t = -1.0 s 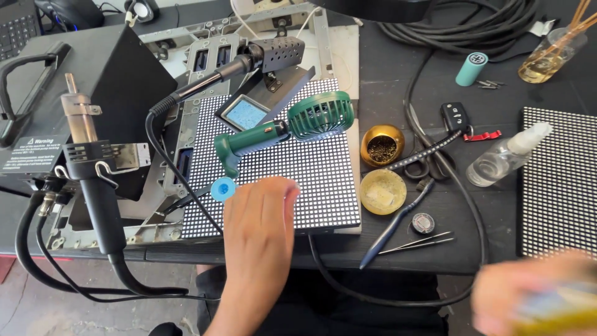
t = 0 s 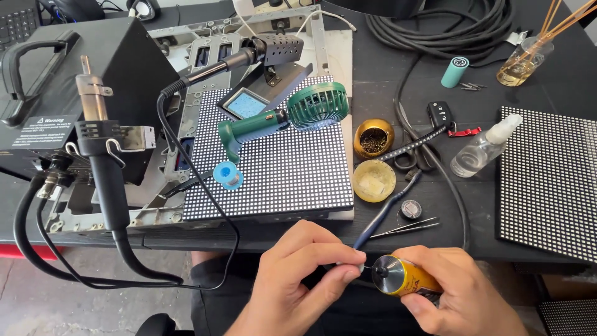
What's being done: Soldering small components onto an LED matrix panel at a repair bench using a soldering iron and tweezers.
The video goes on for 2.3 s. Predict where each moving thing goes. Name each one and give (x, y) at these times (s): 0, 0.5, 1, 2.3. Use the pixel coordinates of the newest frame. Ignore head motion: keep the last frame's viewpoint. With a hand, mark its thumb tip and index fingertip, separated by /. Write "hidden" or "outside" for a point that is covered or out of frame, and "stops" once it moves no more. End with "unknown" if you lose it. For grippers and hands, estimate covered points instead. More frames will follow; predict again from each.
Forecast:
small tube cap: (360, 268) (363, 280) (360, 286) hidden
left hand: (354, 268)/(361, 258) (358, 279)/(363, 270) (357, 285)/(361, 275) (390, 280)/(390, 276)
right hand: (406, 300)/(390, 269) (403, 308)/(389, 277) (403, 312)/(390, 280) (396, 300)/(377, 274)

